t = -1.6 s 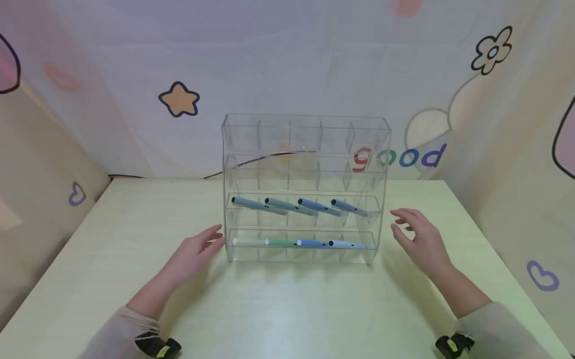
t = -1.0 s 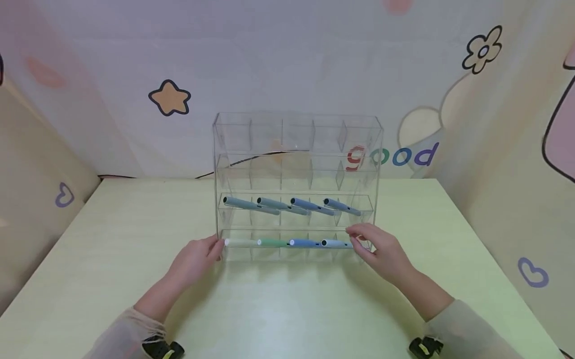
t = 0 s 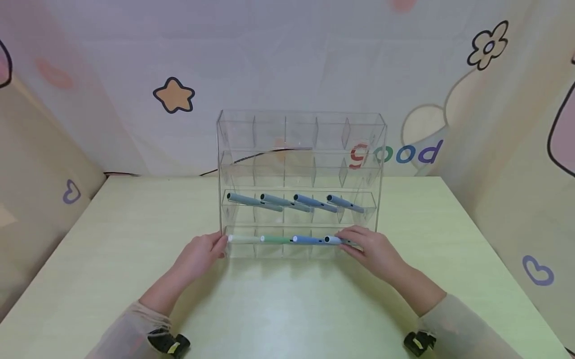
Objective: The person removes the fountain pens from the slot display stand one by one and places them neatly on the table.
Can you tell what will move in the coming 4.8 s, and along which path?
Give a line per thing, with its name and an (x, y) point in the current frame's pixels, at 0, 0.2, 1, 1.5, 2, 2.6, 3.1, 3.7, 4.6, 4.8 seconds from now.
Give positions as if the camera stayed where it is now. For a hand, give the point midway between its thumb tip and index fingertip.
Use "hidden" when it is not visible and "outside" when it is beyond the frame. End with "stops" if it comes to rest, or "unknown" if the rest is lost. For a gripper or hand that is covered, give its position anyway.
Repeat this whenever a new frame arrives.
light blue fountain pen: (341, 241) (341, 241) (342, 240) (349, 228) (365, 216) (385, 215) (389, 221) (386, 233) (378, 241) (378, 241)
right hand: (337, 239) (338, 238) (337, 237) (346, 228) (362, 217) (382, 207) (386, 207) (382, 216) (373, 224) (372, 224)

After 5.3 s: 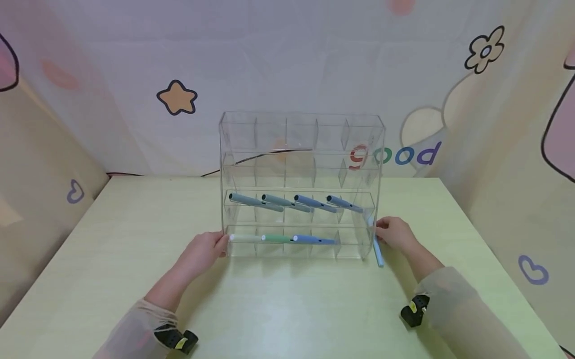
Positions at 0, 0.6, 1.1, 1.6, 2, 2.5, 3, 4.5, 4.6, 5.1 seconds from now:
right hand: (370, 224) (370, 226) (368, 225) (370, 224) (374, 219) (376, 214) (361, 218) (313, 235) (311, 236) (309, 238)

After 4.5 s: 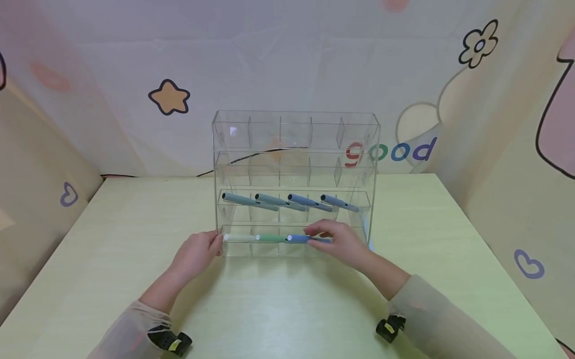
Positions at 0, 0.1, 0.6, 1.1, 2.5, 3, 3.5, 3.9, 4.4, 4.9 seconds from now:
blue fountain pen with white tip: (306, 239) (306, 240) (306, 240) (308, 240) (325, 225) (333, 224) (338, 223) (343, 220) (359, 217) (371, 218)
right hand: (308, 233) (306, 234) (305, 236) (306, 236) (323, 222) (331, 220) (337, 219) (341, 217) (357, 211) (368, 209)

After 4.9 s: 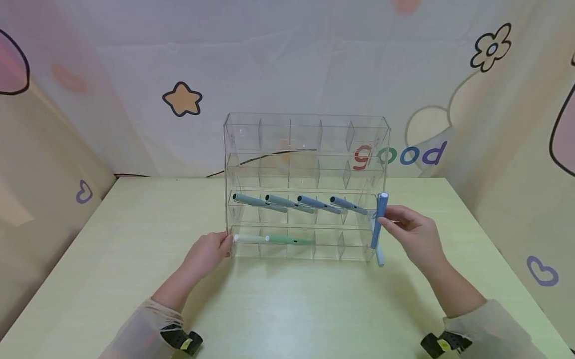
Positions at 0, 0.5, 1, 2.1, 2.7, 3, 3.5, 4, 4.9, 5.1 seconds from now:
blue fountain pen with white tip: (379, 220) (389, 223) (393, 228) (394, 240) (394, 243) (394, 243) (392, 242) (389, 241) (384, 239) (384, 240)
right hand: (377, 212) (388, 213) (390, 213) (386, 222) (386, 225) (386, 226) (384, 227) (381, 226) stops

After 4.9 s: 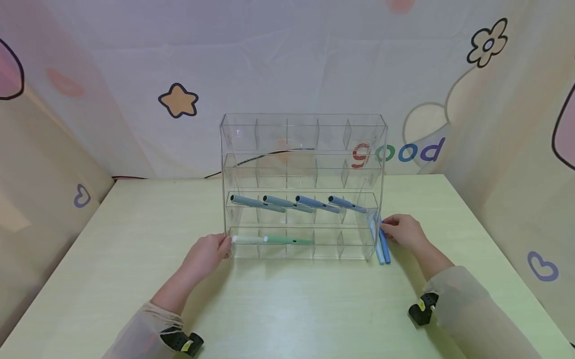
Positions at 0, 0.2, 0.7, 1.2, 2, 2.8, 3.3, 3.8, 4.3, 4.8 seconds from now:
right hand: (378, 222) (378, 222) (382, 219) (386, 218) (373, 222) (325, 227) (312, 230) (295, 234) (286, 238) (287, 238)

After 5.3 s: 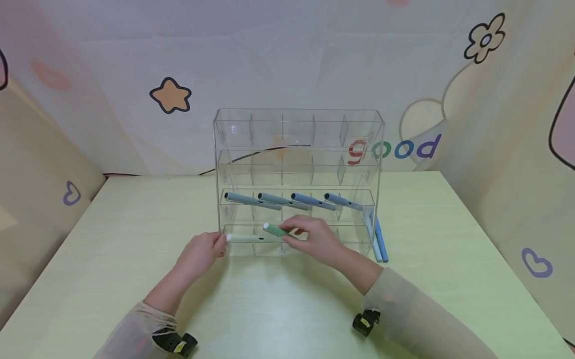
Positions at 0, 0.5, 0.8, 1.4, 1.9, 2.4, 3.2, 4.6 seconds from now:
green fountain pen with white tip: (281, 232) (287, 223) (293, 221) (322, 221) (353, 225) (373, 222) (389, 221) (393, 229)
right hand: (284, 231) (290, 223) (297, 221) (322, 221) (348, 219) (368, 215) (385, 212) (385, 214)

